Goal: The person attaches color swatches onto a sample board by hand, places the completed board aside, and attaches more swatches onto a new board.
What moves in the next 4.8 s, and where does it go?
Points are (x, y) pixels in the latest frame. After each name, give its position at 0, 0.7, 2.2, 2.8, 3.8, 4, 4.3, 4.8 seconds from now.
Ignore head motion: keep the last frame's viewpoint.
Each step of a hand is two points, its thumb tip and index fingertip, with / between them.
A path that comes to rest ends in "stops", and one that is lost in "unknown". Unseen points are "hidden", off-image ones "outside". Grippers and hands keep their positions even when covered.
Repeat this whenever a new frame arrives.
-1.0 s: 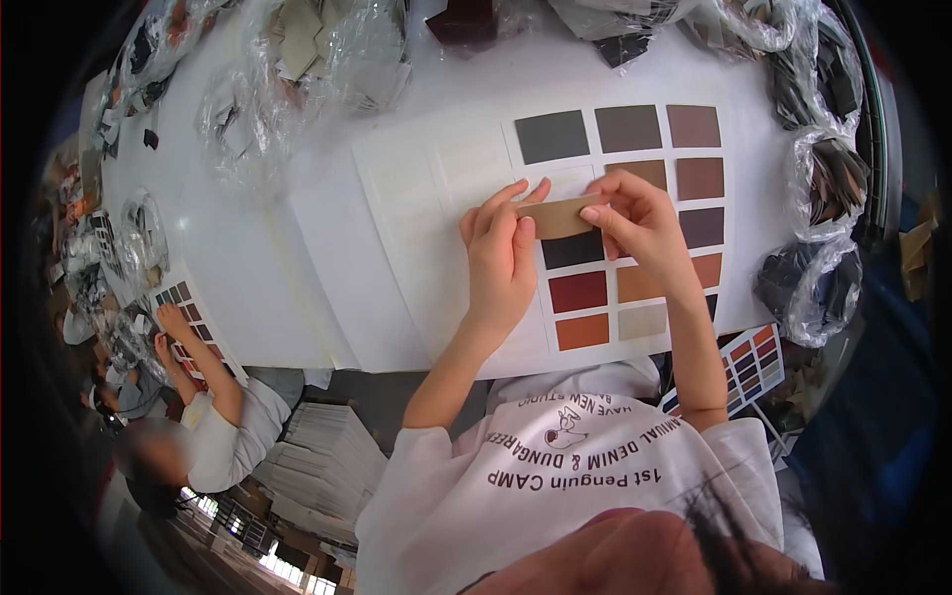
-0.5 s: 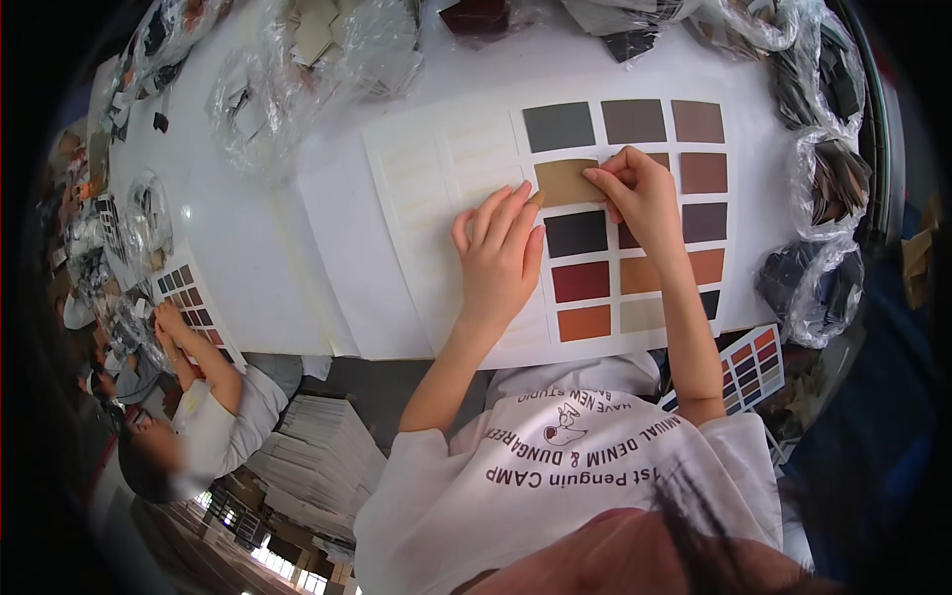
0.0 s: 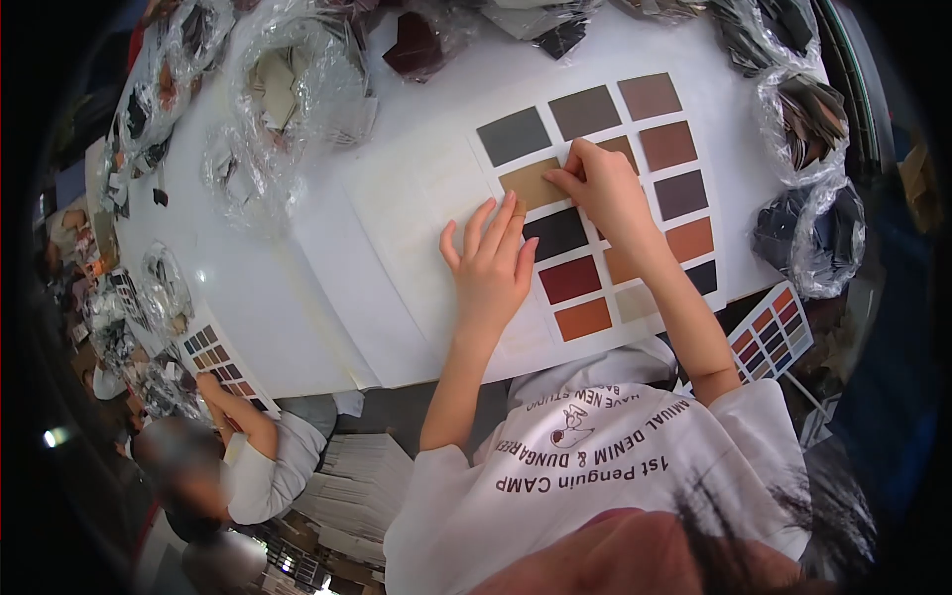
white swatch sample board: (541, 223) (541, 223) (541, 223) (549, 220) (565, 236) stops
caramel brown swatch: hidden hidden (695, 313) (404, 246) (498, 216) (500, 217) (498, 215) (503, 227)
navy blue swatch: hidden hidden (852, 229) (626, 223) (475, 167) stops
left hand: (529, 240)/(520, 211) (801, 150)/(808, 147) (678, 333)/(691, 323) (391, 270)/(390, 270) (465, 226)/(457, 232) (468, 228)/(459, 234) (469, 225)/(460, 232) (474, 240)/(469, 236)
right hand: (553, 173)/(576, 176) (725, 321)/(737, 325) (867, 210)/(869, 209) (658, 228)/(661, 194) (497, 154)/(512, 160) (498, 155)/(514, 160) (496, 154)/(513, 160) (508, 177)/(530, 170)

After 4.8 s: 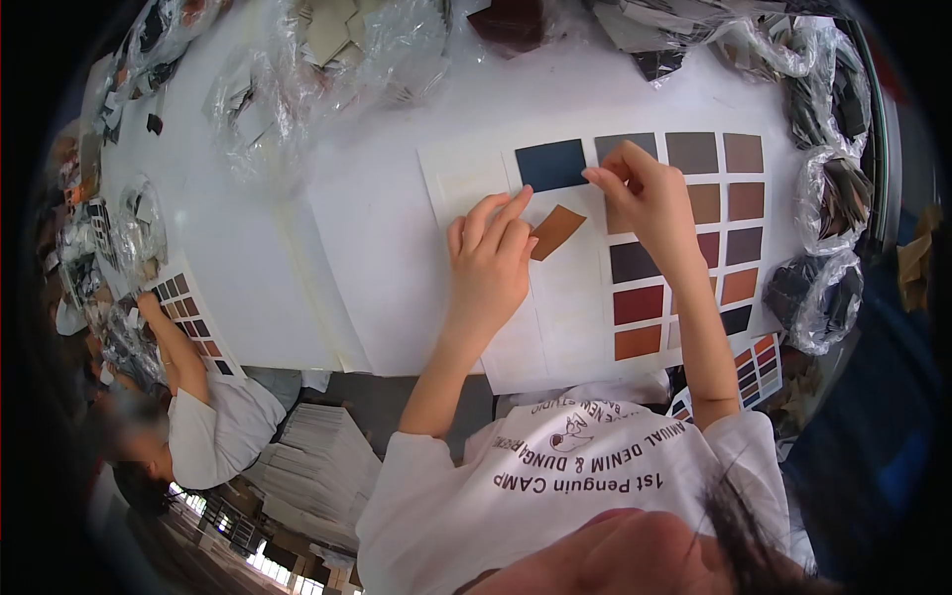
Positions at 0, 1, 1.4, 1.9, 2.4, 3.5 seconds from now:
white swatch sample board: (602, 253) (602, 253) (602, 253) (602, 253) (617, 266) outside
caramel brown swatch: (555, 232) (561, 218) (559, 218) (551, 211) stops
left hand: (529, 241)/(525, 236) (535, 273)/(531, 241) (545, 273)/(538, 236) (598, 270)/(592, 238) (499, 326)/(465, 309) outside
right hand: (585, 186)/(607, 184) (584, 209)/(597, 218) (582, 210)/(595, 219) (680, 237)/(696, 233) (739, 279)/(762, 254) outside

